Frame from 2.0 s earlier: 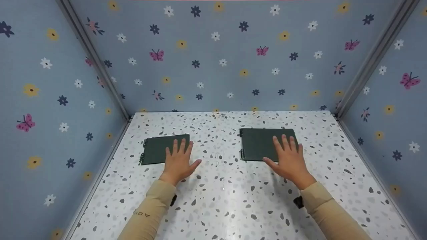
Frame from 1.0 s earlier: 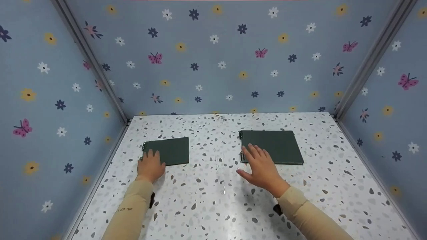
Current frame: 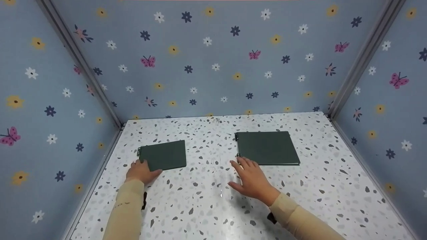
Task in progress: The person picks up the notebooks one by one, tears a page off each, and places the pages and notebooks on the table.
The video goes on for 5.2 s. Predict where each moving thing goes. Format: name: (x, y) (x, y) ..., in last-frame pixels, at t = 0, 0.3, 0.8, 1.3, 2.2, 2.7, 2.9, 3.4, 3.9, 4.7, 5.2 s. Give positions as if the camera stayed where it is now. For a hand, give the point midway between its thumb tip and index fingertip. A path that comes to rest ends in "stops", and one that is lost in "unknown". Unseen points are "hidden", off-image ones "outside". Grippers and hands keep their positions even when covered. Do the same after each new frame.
small dark green spiral notebook: (163, 155) (166, 157) (177, 160) (195, 169) (214, 182) (215, 186) (215, 185) (215, 186) (215, 185) (215, 183) (214, 179)
left hand: (148, 162) (148, 164) (156, 167) (173, 175) (193, 187) (190, 192) (195, 189) (204, 191) unknown
right hand: (225, 168) (226, 168) (228, 167) (224, 168) (216, 178) (222, 176) (224, 173) (224, 173) (227, 166) (231, 171) (225, 162)

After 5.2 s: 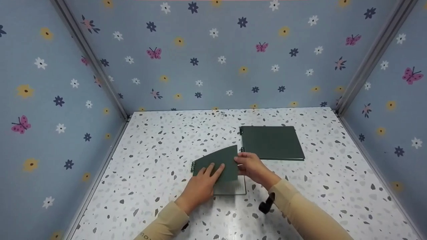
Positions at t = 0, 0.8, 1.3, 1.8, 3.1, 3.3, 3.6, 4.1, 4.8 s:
small dark green spiral notebook: (218, 171) (211, 177) (199, 176) (194, 179) stops
left hand: (213, 170) (186, 156) (148, 157) (137, 178) (179, 165) stops
right hand: (229, 155) (228, 180) (228, 180) (227, 180) (222, 171) stops

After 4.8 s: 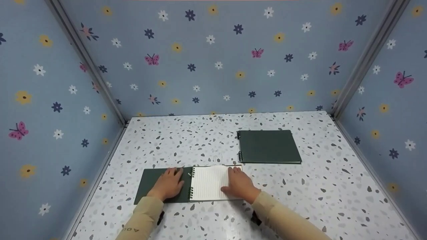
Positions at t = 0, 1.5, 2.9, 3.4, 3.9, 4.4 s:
right hand: (221, 175) (228, 173) (232, 180) (235, 183) (237, 185) (239, 188)

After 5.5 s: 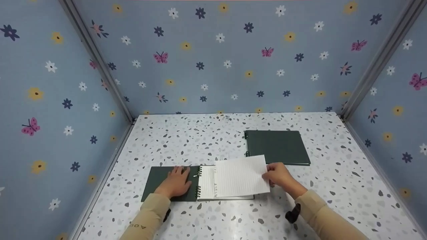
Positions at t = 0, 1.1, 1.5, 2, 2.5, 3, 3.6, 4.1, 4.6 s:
white lined notebook page: (241, 177) (223, 144) (217, 149) (217, 150) (225, 149) stops
left hand: (185, 171) (185, 171) (185, 171) (185, 171) (182, 172) (161, 177) (157, 180) (144, 173) (160, 161)
right hand: (258, 173) (239, 142) (233, 141) (235, 141) (235, 151) (236, 175) (239, 188) stops

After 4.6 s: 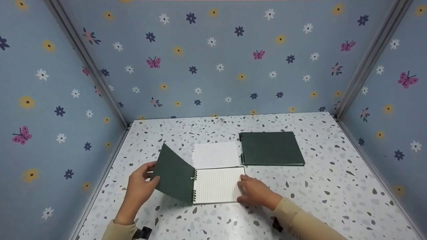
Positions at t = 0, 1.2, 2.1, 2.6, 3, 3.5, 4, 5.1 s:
small dark green spiral notebook: (199, 183) (220, 183) (207, 187) (190, 180) (178, 173) stops
left hand: (154, 166) (219, 190) (197, 190) (178, 182) (168, 175) (198, 158) (233, 158) (241, 162)
right hand: (233, 190) (238, 170) (222, 191) (204, 184) (214, 170) (257, 149) (283, 146) (284, 156)

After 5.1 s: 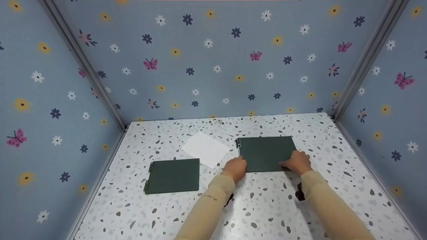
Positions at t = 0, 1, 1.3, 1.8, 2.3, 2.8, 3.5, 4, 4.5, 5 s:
large dark green spiral notebook: (268, 154) (275, 175) (276, 174) (279, 170) (277, 167) (264, 167) (247, 175) stops
left hand: (238, 163) (242, 189) (244, 188) (245, 188) (260, 175) (256, 165) (222, 167) (189, 168) (187, 178) (231, 170)
right hand: (282, 157) (291, 177) (300, 169) (302, 156) (289, 146) (264, 149) (272, 157) (287, 165) (286, 165) (280, 158)

